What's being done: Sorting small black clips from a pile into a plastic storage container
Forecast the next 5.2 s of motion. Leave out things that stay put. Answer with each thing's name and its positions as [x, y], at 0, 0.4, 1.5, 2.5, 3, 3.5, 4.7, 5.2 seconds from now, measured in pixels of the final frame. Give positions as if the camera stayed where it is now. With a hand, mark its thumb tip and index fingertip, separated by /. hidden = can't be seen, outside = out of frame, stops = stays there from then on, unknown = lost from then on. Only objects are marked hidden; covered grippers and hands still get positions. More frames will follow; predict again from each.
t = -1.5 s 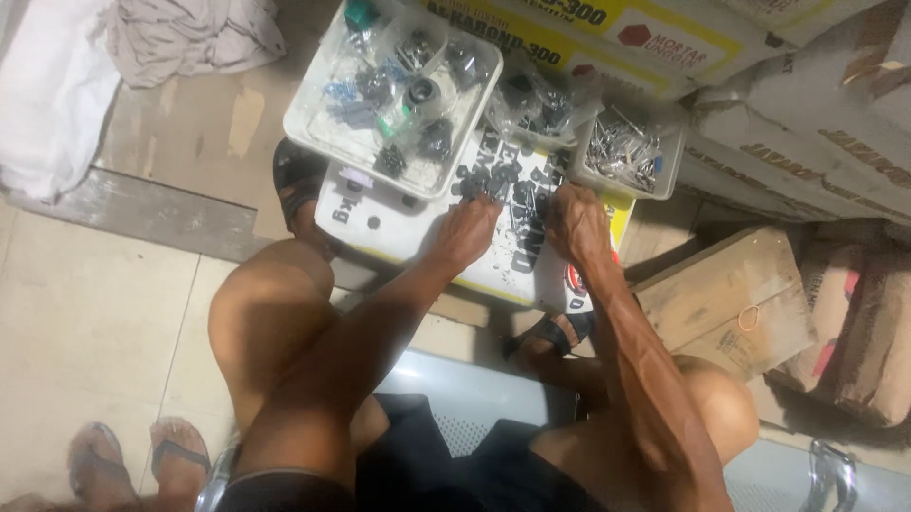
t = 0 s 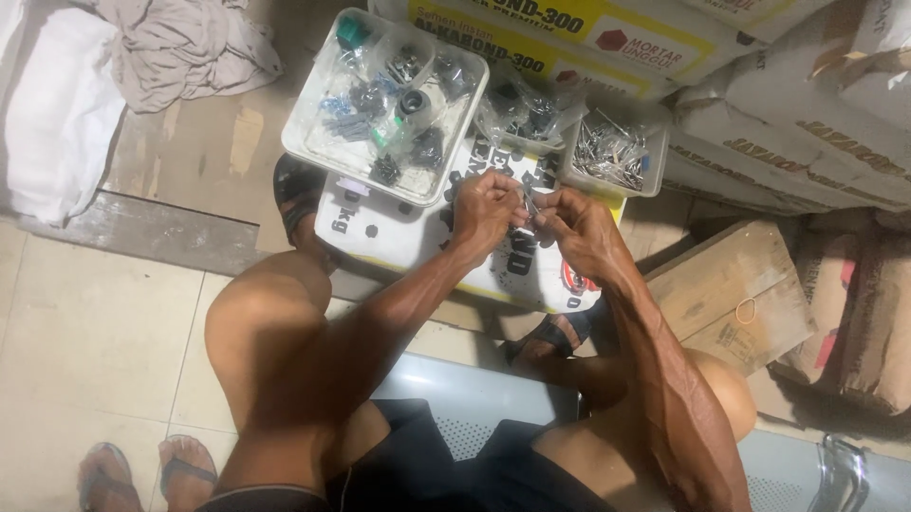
left hand: [517, 193]/[517, 185] [528, 195]/[535, 192] [491, 211]/[496, 212] [485, 196]/[487, 196] [516, 193]/[520, 189] [531, 209]/[534, 212] [490, 202]/[495, 204] [493, 205]/[489, 209]
right hand: [540, 216]/[536, 204] [547, 205]/[545, 194] [556, 226]/[556, 217] [563, 223]/[565, 223] [544, 214]/[546, 216] [544, 214]/[538, 219] [532, 222]/[527, 218] [528, 220]/[531, 222]

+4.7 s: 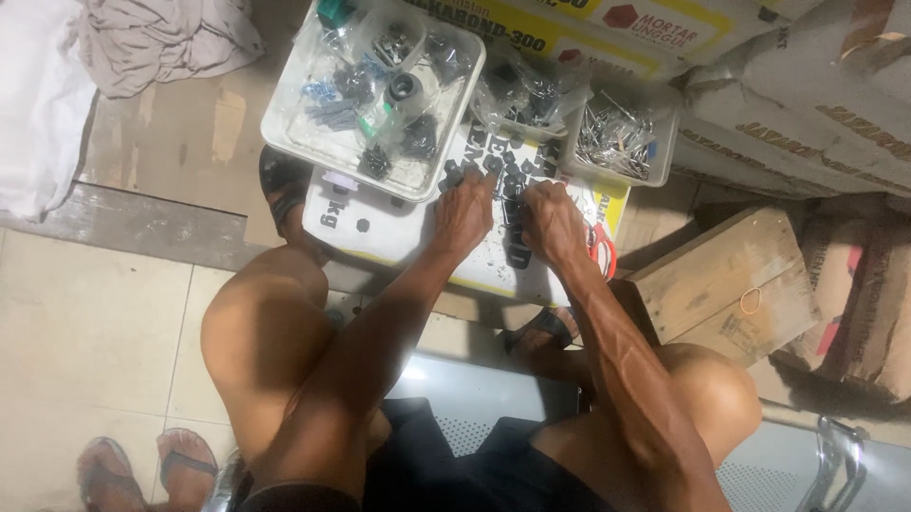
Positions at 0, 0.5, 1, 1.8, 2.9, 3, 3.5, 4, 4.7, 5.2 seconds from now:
silver nail: hidden hidden hidden hidden [573, 219] [575, 217] [555, 181] [555, 165] hidden hidden
small black clip: hidden hidden hidden hidden hidden hidden [545, 177] [543, 154] hidden hidden
left hand: [485, 192]/[490, 195] [489, 195]/[485, 199] [480, 201]/[479, 199] [466, 219]/[466, 218] [487, 237]/[476, 248] [510, 225]/[504, 224] [546, 185]/[542, 172] [541, 159]/[549, 156] [510, 186]/[514, 186] [485, 193]/[490, 188]
right hand: [530, 212]/[525, 208] [525, 212]/[529, 214] [487, 280]/[483, 273] [505, 262]/[505, 255] [587, 230]/[583, 217] [587, 226]/[583, 212] [567, 191]/[557, 189] [557, 177]/[553, 160] [558, 231]/[556, 213] [527, 228]/[527, 207]

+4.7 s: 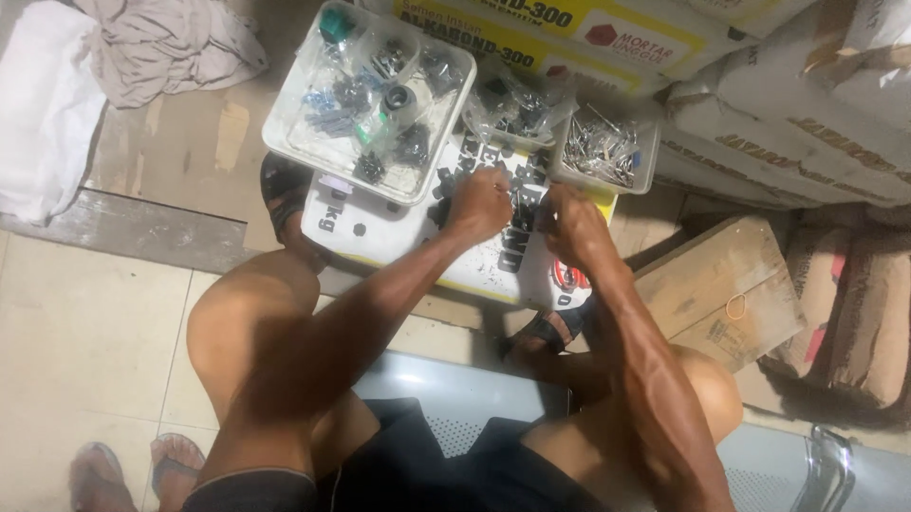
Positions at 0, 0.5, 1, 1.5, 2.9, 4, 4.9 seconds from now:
left hand: [504, 194]/[507, 194] [480, 200]/[484, 195] [478, 200]/[481, 203] [479, 189]/[480, 198] [494, 183]/[496, 183] [517, 182]/[523, 181] [471, 188]/[471, 193]
right hand: [549, 237]/[547, 220] [520, 235]/[520, 215] [523, 224]/[518, 219] [527, 214]/[529, 216] [529, 211]/[529, 214] [534, 217]/[540, 212] [490, 227]/[488, 220]

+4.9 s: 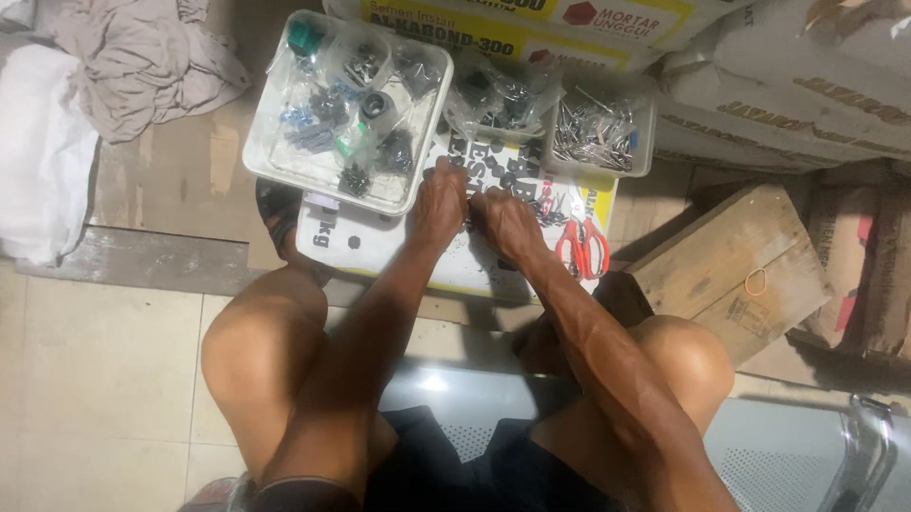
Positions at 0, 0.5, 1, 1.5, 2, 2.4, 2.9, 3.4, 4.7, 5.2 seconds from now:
left hand: [458, 185]/[460, 189] [480, 177]/[483, 168] [484, 182]/[485, 174] [502, 190]/[509, 184] [486, 198]/[491, 189] [479, 182]/[486, 193] [485, 172]/[487, 164] [493, 158]/[492, 154] [505, 231]/[497, 225] [501, 205]/[497, 212]
right hand: [485, 222]/[482, 214] [512, 199]/[510, 192] [510, 200]/[503, 194] [511, 196]/[515, 178] [529, 197]/[537, 192] [510, 228]/[507, 213] [518, 217]/[516, 210] [521, 189]/[522, 178] [561, 213]/[559, 225] [524, 202]/[524, 202]

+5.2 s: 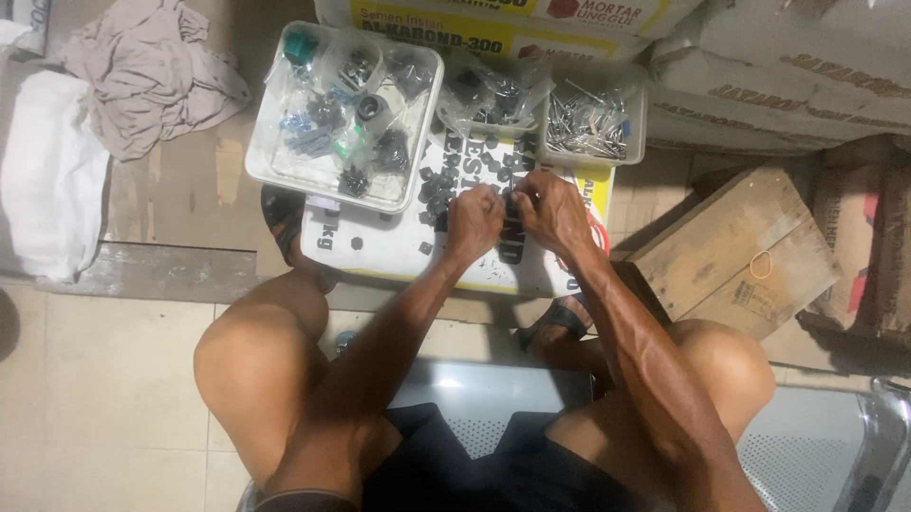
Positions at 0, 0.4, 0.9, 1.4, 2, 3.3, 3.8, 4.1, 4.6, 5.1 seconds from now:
small black clip with nail: hidden hidden hidden [535, 148] [511, 179] hidden hidden hidden hidden hidden
left hand: [497, 201]/[494, 208] [503, 190]/[507, 196] [493, 216]/[494, 217] [491, 168]/[498, 159] [494, 174]/[492, 163] [471, 244]/[477, 242] [471, 265]/[470, 271] [492, 231]/[486, 231] [441, 115]/[451, 122] [461, 115]/[463, 111]
right hand: [520, 196]/[519, 196] [515, 199]/[508, 192] [515, 187]/[513, 184] [549, 155]/[546, 143] [529, 192]/[523, 172] [545, 191]/[546, 202] [503, 195]/[504, 195] [488, 186]/[494, 185] [471, 183]/[474, 175] [469, 214]/[473, 211]

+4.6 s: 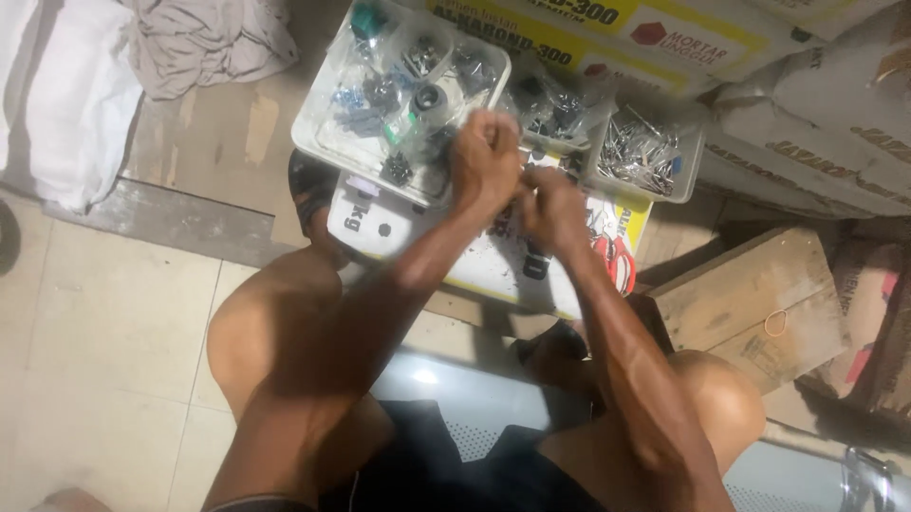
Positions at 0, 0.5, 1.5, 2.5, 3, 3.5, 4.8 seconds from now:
left hand: [507, 123]/[515, 131] [532, 128]/[533, 123] [561, 151]/[561, 145] [572, 180]/[586, 184] [500, 213]/[496, 219] [541, 198]/[539, 203] [567, 197]/[571, 175]
right hand: [517, 194]/[521, 186] [504, 223]/[509, 220] [591, 195]/[588, 190] [590, 185]/[590, 184] [565, 222]/[573, 212] [577, 190]/[567, 192] [590, 223]/[584, 218]

